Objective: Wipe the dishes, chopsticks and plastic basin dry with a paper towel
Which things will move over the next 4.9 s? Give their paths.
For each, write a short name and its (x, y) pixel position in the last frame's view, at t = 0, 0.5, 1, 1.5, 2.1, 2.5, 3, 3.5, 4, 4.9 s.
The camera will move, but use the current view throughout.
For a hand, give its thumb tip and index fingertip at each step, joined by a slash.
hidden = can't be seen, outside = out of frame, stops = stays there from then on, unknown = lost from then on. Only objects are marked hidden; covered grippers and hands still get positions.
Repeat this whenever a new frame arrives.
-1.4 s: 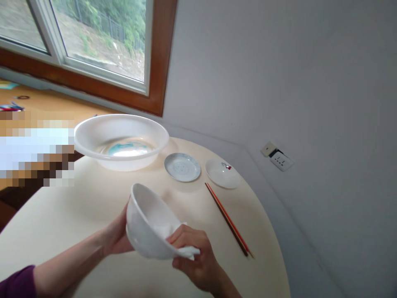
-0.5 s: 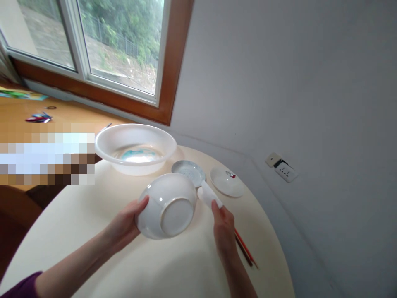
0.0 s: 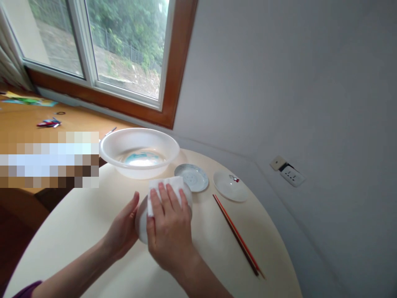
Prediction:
plain white bowl: (144, 219) (154, 212) (161, 203) (162, 201) (165, 202) (161, 211) (168, 212) (201, 166) (201, 173) (191, 173)
white paper towel: (166, 190) (172, 184) (183, 219) (144, 220) (156, 221) (175, 216) (177, 224) (191, 255) (190, 252) (188, 253)
left hand: (145, 190)/(165, 191) (145, 190)/(160, 189) (139, 193)/(151, 187) (142, 193)/(157, 189) (145, 195)/(158, 190) (148, 198)/(158, 194) (154, 198)/(163, 191) (194, 171)/(196, 167) (203, 188)/(196, 189) (191, 183)/(187, 185)
right hand: (148, 217)/(150, 189) (165, 202)/(163, 182) (170, 247)/(180, 220) (142, 253)/(136, 229) (159, 243)/(152, 222) (170, 234)/(169, 210) (178, 240)/(176, 216) (200, 256)/(189, 246) stops

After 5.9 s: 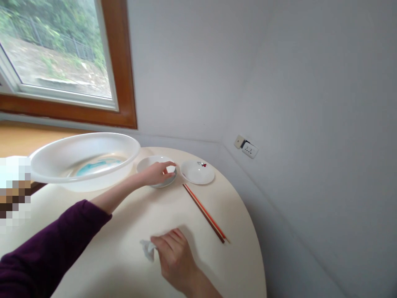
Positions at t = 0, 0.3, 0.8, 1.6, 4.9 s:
white bowl with red flowers: (198, 172) (199, 172) (198, 170) (175, 205) (117, 239)
white paper towel: (148, 249) (148, 252) (148, 251) (176, 262) (116, 246)
left hand: (174, 175)/(176, 167) (197, 189)/(194, 175) (196, 179)/(192, 180) (154, 221)/(155, 219) (87, 220)/(121, 220)
right hand: (162, 247)/(150, 243) (159, 250)/(149, 245) (156, 249)/(149, 244) (190, 265)/(179, 251) (133, 261)/(116, 253)

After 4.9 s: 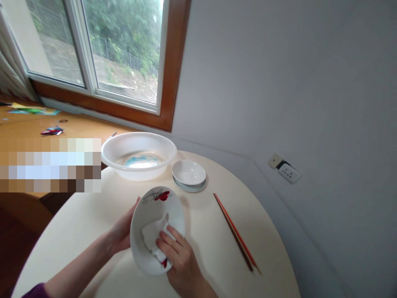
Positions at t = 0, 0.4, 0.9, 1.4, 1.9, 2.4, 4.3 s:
white bowl with red flowers: (158, 229) (166, 222) (163, 226) (160, 231) (163, 228) (161, 232) (161, 228)
white paper towel: (155, 236) (161, 234) (157, 238) (161, 244) (162, 247) (158, 252) (162, 252)
left hand: (141, 206)/(162, 214) (153, 231)/(163, 214) unknown
right hand: (167, 255)/(155, 242) (166, 255)/(161, 242) (166, 261)/(161, 250) (171, 258)/(163, 253) (168, 257)/(166, 259) (169, 259)/(156, 250) (166, 262)/(158, 255)

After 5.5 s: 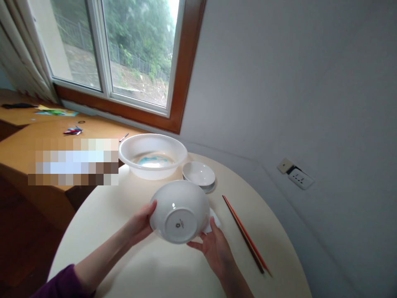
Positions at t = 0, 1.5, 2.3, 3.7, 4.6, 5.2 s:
white bowl with red flowers: (179, 212) (165, 202) (175, 201) (164, 196) (198, 191) (203, 169)
white paper towel: (212, 221) (174, 179) (151, 197) (180, 247) (171, 241) (171, 241)
left hand: (160, 201)/(168, 200) (148, 189)/(159, 185) (150, 196)/(162, 189) (145, 190)/(153, 182) (164, 200)/(170, 198) (166, 202)/(168, 207)
right hand: (210, 216)/(199, 214) (175, 188)/(172, 176) (153, 210)/(150, 193) (179, 276)/(176, 249) (206, 207)/(203, 212) (207, 178)/(207, 181)

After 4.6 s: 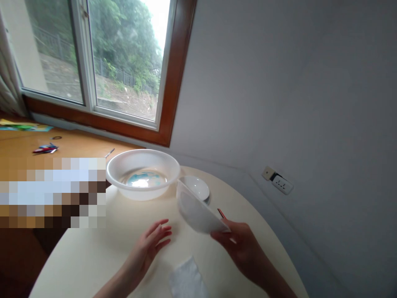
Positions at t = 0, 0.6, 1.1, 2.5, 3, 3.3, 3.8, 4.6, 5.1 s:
plain white bowl: (197, 188) (197, 188) (197, 188) (197, 188) (197, 188) (190, 200) (195, 198) (192, 196) (195, 195)
white bowl with red flowers: (198, 211) (198, 184) (193, 186) stops
left hand: (163, 225)/(168, 221) (165, 227)/(166, 231) (164, 226)/(166, 230) (165, 227)/(165, 230) (165, 227)/(165, 230) (164, 226)/(164, 229) (165, 227)/(165, 230) (164, 226)/(165, 230) (166, 229)/(167, 232)
right hand: (210, 229)/(206, 234) (203, 193)/(203, 196) (196, 196)/(196, 200) (198, 204)/(192, 201) (198, 205)/(191, 201) (197, 202)/(192, 199) (200, 203)/(195, 201) (196, 201)/(194, 199) (237, 219)/(236, 220)

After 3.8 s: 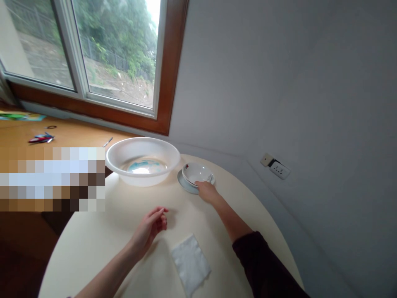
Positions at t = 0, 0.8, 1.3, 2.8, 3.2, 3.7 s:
white paper towel: (191, 263) (191, 263) (191, 263) (200, 239) (181, 234) (176, 247)
bunch of red and brown chopsticks: (220, 195) (220, 195) (220, 195) (194, 218) (194, 220) (199, 223)
left hand: (167, 209)/(167, 212) (166, 209)/(167, 212) (168, 211)/(169, 214) (189, 245)/(186, 250) (172, 221)/(175, 216) (166, 219)/(171, 213)
right hand: (200, 188)/(195, 187) (196, 186)/(194, 185) (235, 202)/(234, 203) (213, 235)/(214, 232) (213, 236)/(212, 236) (223, 235)/(221, 236)

